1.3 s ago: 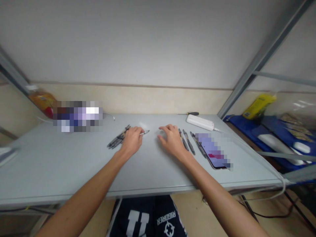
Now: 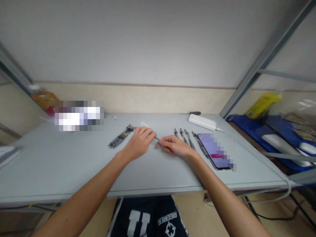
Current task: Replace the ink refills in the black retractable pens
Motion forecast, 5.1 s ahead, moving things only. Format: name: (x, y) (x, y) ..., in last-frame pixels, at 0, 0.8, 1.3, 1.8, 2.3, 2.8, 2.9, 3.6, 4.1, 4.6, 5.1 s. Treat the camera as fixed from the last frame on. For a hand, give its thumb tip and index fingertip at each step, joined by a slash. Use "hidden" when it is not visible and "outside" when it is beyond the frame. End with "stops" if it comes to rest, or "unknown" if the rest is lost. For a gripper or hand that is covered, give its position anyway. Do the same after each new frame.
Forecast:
black retractable pen: (157, 138) (155, 146) (155, 143) (159, 142) (156, 139) (154, 138) (156, 137) (158, 136) (157, 133) (158, 134) (158, 131)
left hand: (153, 139)/(155, 137) (151, 143)/(152, 147) (151, 142)/(152, 144) (152, 141)/(154, 142) (152, 140)/(152, 143) (152, 141)/(152, 143) (155, 139)/(154, 138) (158, 136)/(156, 146) (154, 131)/(152, 133) (153, 131)/(151, 135) (151, 128)/(148, 132)
right hand: (159, 142)/(158, 149) (154, 148)/(156, 151) (155, 144)/(157, 146) (158, 142)/(161, 142) (157, 139)/(160, 143) (155, 133)/(158, 137) (159, 133)/(160, 137) (160, 134)/(163, 138) (157, 135)/(162, 137) (159, 137)/(161, 136) (163, 133)/(164, 133)

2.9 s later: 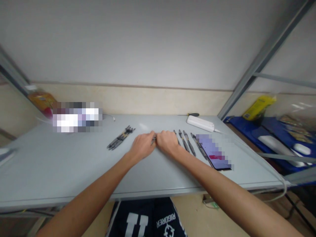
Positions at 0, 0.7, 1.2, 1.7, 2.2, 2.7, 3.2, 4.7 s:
black retractable pen: (155, 138) (157, 138) (156, 134) (157, 135) (157, 132) (158, 132) (158, 132) (150, 128)
left hand: (154, 140)/(153, 140) (157, 137)/(155, 147) (153, 133)/(152, 135) (152, 132)/(150, 136) (150, 130)/(147, 133) (150, 129)/(146, 132) (149, 128)/(146, 133) (140, 123)/(137, 134)
right hand: (158, 135)/(159, 138) (159, 135)/(162, 139) (156, 137)/(161, 138) (158, 139)/(160, 137) (162, 135)/(163, 134) (166, 131)/(167, 137) (166, 133)/(166, 133) (172, 131)/(172, 128)

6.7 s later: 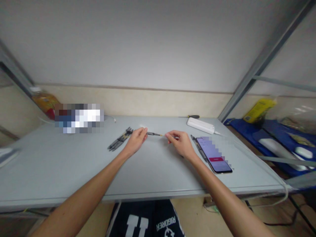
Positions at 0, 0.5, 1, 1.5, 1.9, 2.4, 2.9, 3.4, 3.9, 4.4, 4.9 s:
black retractable pen: (157, 134) (156, 132) (156, 132) (156, 132) (156, 134) (156, 137) (158, 141) (159, 141) (159, 141) (159, 137) (166, 133)
left hand: (148, 129)/(145, 138) (148, 130)/(147, 132) (148, 130)/(146, 132) (148, 130)/(145, 132) (148, 131)/(145, 133) (152, 134)/(146, 138) (155, 141)/(153, 142) (156, 140)/(152, 148) (154, 141)/(157, 145) (152, 137)/(154, 138) (159, 143)/(157, 142)
right hand: (166, 134)/(166, 139) (167, 131)/(165, 131) (167, 133)/(167, 133) (167, 135)/(167, 131) (168, 132)/(168, 143) (161, 140)/(163, 140) (161, 144)/(165, 149) (164, 142)/(167, 143) (164, 144)/(167, 146) (164, 141)/(165, 139) (170, 126)/(168, 128)

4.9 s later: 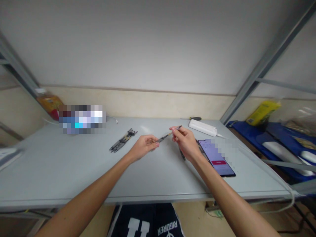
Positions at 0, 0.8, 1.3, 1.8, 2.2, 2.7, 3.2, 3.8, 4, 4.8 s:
black retractable pen: (168, 135) (177, 140) (180, 142) (180, 142) (180, 142) (180, 142) (178, 142) (176, 143) (173, 146) hidden
left hand: (161, 144)/(158, 143) (157, 139)/(156, 140) (157, 139)/(155, 141) (156, 140)/(155, 142) (156, 141)/(155, 143) (155, 141)/(155, 142) (153, 140)/(154, 142) (151, 139)/(152, 141) (147, 138)/(148, 137) (134, 139)/(140, 136)
right hand: (172, 128)/(170, 130) (185, 117)/(186, 125) (185, 119)/(185, 122) (187, 117)/(185, 121) (185, 119)/(184, 122) (185, 118)/(183, 121) (184, 119)/(182, 122) (180, 120)/(178, 124) (171, 124)/(172, 128) (173, 137)/(175, 134)

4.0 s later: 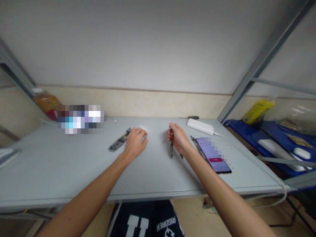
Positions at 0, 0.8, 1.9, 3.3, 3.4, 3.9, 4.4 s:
black retractable pen: (171, 144) hidden (179, 141) stops
black retractable pen: hidden hidden (147, 141) (162, 147) (161, 148) (156, 149) (156, 148)
left hand: (146, 137)/(147, 136) (133, 138)/(139, 135) (149, 141)/(151, 142) (157, 148)/(158, 147) (155, 147)/(156, 148) (149, 148)/(150, 149) (151, 146)/(152, 147)
right hand: (169, 123)/(170, 127) (172, 136)/(174, 133) (159, 144)/(158, 139) (161, 151)/(164, 158) (159, 151)/(163, 158) (159, 150)/(159, 153) (156, 148)/(158, 151)

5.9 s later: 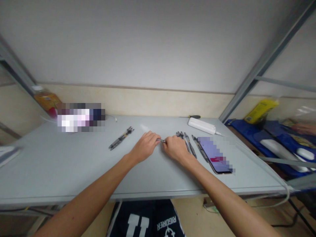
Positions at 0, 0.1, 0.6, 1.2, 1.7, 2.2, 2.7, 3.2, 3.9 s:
black retractable pen: (161, 140) (161, 141) (160, 140) (159, 138) (158, 136) (158, 133) (158, 133) (155, 132) (148, 130)
left hand: (160, 142)/(160, 141) (159, 140)/(159, 143) (157, 138)/(158, 140) (155, 136)/(154, 138) (151, 131)/(149, 137) (150, 129)/(147, 136) (149, 128)/(146, 137) (144, 126)/(140, 137) (140, 125)/(137, 135)
right hand: (166, 142)/(167, 144) (166, 142)/(167, 145) (164, 142)/(166, 142) (164, 142)/(166, 147) (166, 138)/(167, 141) (167, 136)/(168, 134) (169, 133)/(167, 135) (172, 134)/(172, 131) (176, 132)/(175, 130)

